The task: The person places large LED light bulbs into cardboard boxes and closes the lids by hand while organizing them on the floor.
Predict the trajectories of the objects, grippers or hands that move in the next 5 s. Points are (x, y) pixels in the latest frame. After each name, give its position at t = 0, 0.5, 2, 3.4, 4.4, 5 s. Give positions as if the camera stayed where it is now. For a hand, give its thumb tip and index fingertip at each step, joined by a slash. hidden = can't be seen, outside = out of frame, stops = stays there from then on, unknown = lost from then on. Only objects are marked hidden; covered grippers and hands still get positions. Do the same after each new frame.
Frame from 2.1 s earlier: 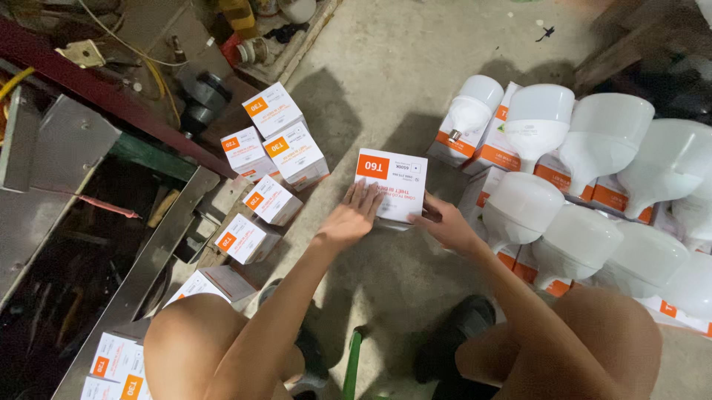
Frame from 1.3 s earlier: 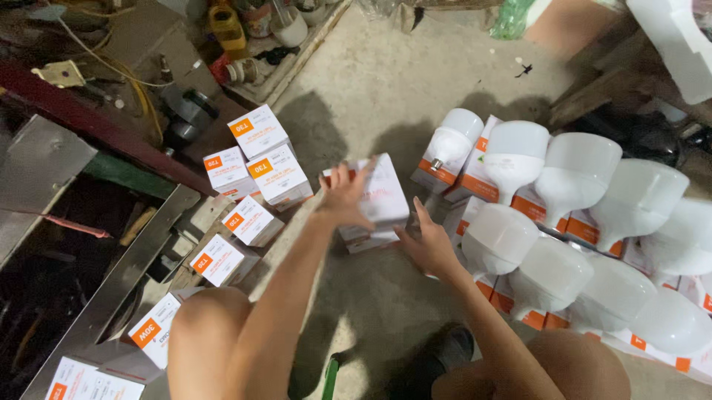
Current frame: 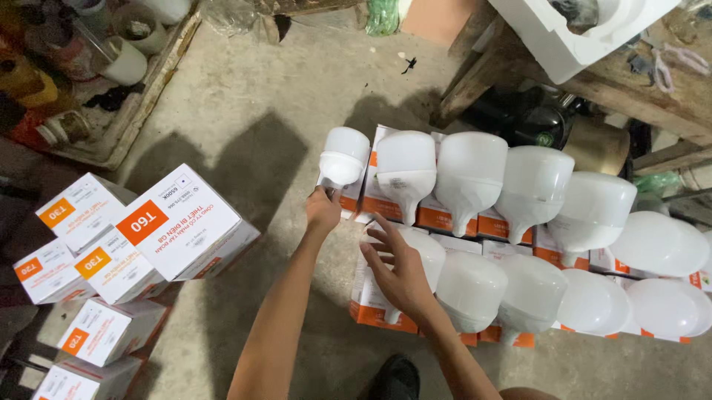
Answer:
small white LED bulb: (342, 160) (405, 216) (391, 213) (263, 364) (264, 367) (274, 370)
small white and orange T30 box: (343, 196) (343, 196) (309, 216) (307, 249) (295, 290) (293, 291)
left hand: (338, 191)/(327, 193) (363, 259)/(366, 253) (323, 266)/(276, 229) (286, 380)/(271, 301) (278, 392)/(274, 317) (281, 399)/(286, 319)
right hand: (365, 246)/(376, 213) (406, 229)/(405, 210) (375, 220)/(395, 202) (307, 283)/(339, 227) (306, 334)/(304, 269) (309, 326)/(308, 271)

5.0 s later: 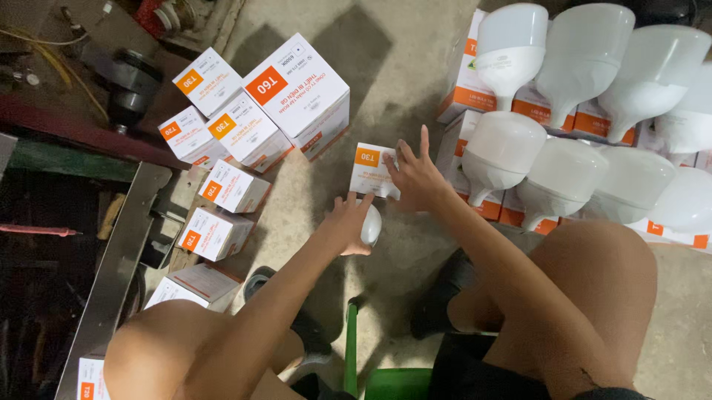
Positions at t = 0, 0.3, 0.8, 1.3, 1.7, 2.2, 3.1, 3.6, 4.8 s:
small white LED bulb: (365, 224) (364, 226) (363, 224) (362, 223) (362, 222) (350, 164) (360, 132) (380, 169) hidden
left hand: (365, 256)/(370, 194) (364, 257)/(370, 193) (363, 254)/(369, 189) (362, 254)/(370, 193) (363, 251)/(367, 191) (363, 185)/(334, 135) (378, 162)/(359, 94) (384, 196)/(382, 146) (354, 180)/(314, 144)
right hand: (390, 202)/(391, 154) (388, 199)/(390, 149) (387, 190)/(381, 158) (420, 123)/(423, 132) (372, 188)/(399, 135) (394, 175)/(397, 171) (395, 161)/(402, 164) (408, 160)/(411, 162) (379, 194)/(381, 170)

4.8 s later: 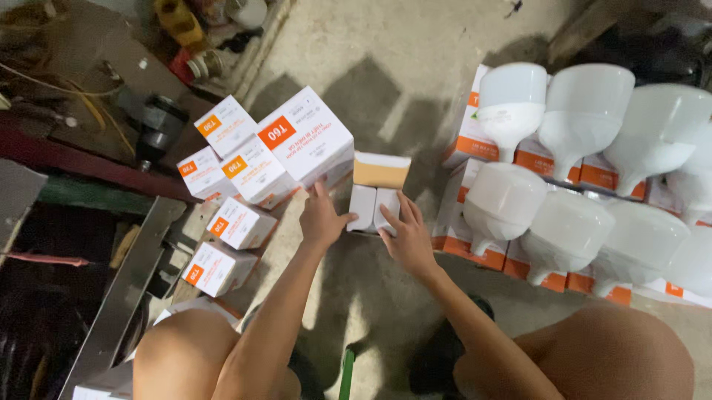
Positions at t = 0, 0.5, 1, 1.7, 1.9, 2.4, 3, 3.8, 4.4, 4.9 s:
small white and orange T30 box: (375, 207) (374, 206) (372, 210) (364, 207) (334, 218) (266, 221) (275, 220) stops
large white LED bulb: (504, 203) (504, 203) (504, 203) (504, 203) (504, 203) (504, 203) (504, 203) (490, 195) (538, 229) (538, 220)
white and orange T50 box: (467, 220) (467, 220) (467, 220) (467, 220) (467, 220) (467, 220) (467, 220) (467, 220) (465, 211) (456, 201)
left hand: (356, 216)/(319, 181) (376, 202)/(360, 157) (370, 239)/(376, 203) (367, 237)/(362, 174) (345, 249)/(333, 196) (289, 243)/(249, 202) (437, 236)/(428, 221) (512, 204)/(469, 154) (479, 263)/(456, 218) (469, 255)/(434, 197)
right hand: (379, 231)/(381, 207) (382, 228)/(394, 207) (387, 233)/(390, 208) (378, 226)/(378, 209) (364, 219)/(368, 212) (327, 255)/(319, 221) (486, 250)/(487, 210) (554, 196)/(562, 180) (553, 225)/(594, 195) (548, 221)/(598, 182)

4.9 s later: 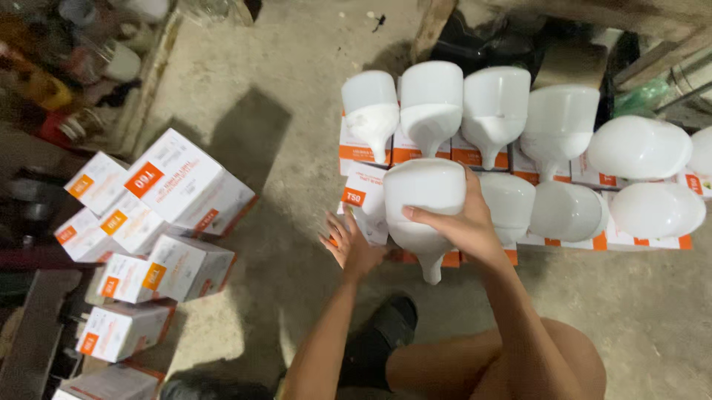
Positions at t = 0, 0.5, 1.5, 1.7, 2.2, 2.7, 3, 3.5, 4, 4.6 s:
large white LED bulb: (425, 209) (380, 199) (258, 244) (228, 281) (250, 292) (270, 306) (271, 300) (275, 304) (275, 301) (277, 295)
white and orange T50 box: (365, 207) (314, 221) (257, 246) (239, 254) (239, 254) (260, 240) (262, 244) (269, 236) (264, 237) (251, 244)
left hand: (388, 254)/(343, 208) (340, 273)/(280, 232) (262, 316)/(194, 251) (221, 326)/(173, 248) (240, 324)/(218, 249) (272, 344)/(264, 269) (273, 339)/(267, 266) (279, 340)/(273, 264) (278, 337)/(273, 262) (281, 331)/(276, 260)
right hand: (408, 211)/(450, 167) (353, 215)/(436, 145) (239, 287)/(273, 179) (227, 335)/(218, 230) (321, 265)/(263, 225) (312, 273)/(290, 213) (301, 254)/(294, 221) (304, 269)/(300, 224) (294, 276)/(297, 220) (288, 241)/(319, 222)

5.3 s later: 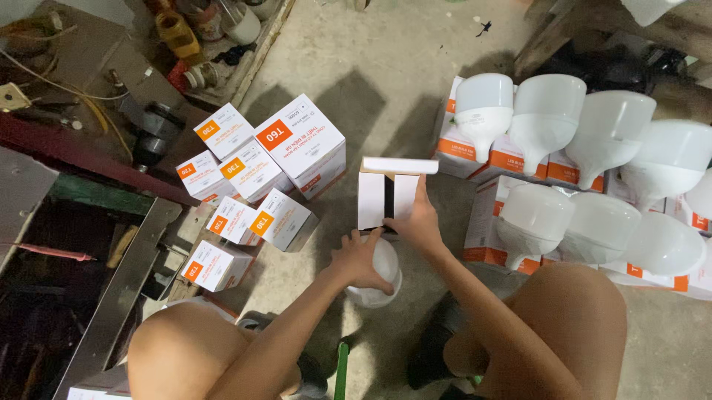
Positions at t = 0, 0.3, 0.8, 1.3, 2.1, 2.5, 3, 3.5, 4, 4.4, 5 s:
large white LED bulb: (373, 273) (380, 270) (357, 179) (326, 155) (381, 191) (379, 202) (379, 204) (379, 204) hidden hidden hidden
white and orange T50 box: (389, 198) (391, 197) (374, 208) (363, 197) (379, 190) (383, 197) (386, 198) (383, 197) (383, 203) (385, 200) (385, 194)
left hand: (387, 295)/(378, 225) (396, 289)/(385, 224) (375, 205)/(334, 139) (357, 187)/(318, 113) (396, 222)/(376, 164) (397, 226)/(380, 175) (399, 219)/(386, 229) (365, 167)/(357, 175) (390, 198)/(360, 142) (387, 226)/(392, 195) (366, 218)/(398, 193)
right hand: (385, 220)/(427, 169) (402, 205)/(419, 177) (401, 201)/(400, 190) (393, 203)/(395, 205) (409, 199)/(410, 204) (411, 200)/(410, 199) (417, 198)/(415, 205) (394, 207)/(406, 185) (389, 230)/(391, 205) (394, 223)/(400, 195) (402, 234)/(408, 200)

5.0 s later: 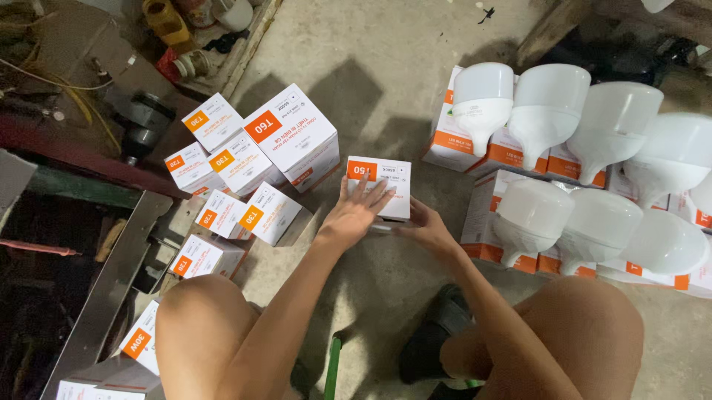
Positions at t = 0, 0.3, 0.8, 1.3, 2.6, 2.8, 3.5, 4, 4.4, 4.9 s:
white and orange T50 box: (377, 191) (377, 194) (362, 198) (334, 184) (333, 192) stops
large white LED bulb with printed marking: (483, 102) (483, 102) (483, 102) (483, 102) (546, 123) (571, 120) (579, 130) (573, 126) (566, 120) (521, 138)
white and orange T50 box: (453, 130) (453, 130) (453, 130) (453, 130) (453, 130) (453, 130) (444, 123) (435, 113) (426, 136) (435, 149)
left hand: (359, 215)/(391, 190) (370, 225)/(392, 196) (369, 234)/(371, 164) (379, 207)/(363, 157) (496, 172)/(495, 162) (489, 157)/(483, 149) (468, 160)/(441, 118) (454, 158)/(416, 105) (434, 190)/(394, 148) (418, 203)/(388, 167)
right hand: (396, 232)/(403, 196) (396, 218)/(404, 195) (389, 224)/(390, 212) (398, 201)/(401, 178) (557, 125)/(564, 113) (578, 123)/(582, 116) (572, 125)/(583, 116) (566, 122)/(591, 119) (560, 121)/(582, 106) (510, 144)/(546, 111)

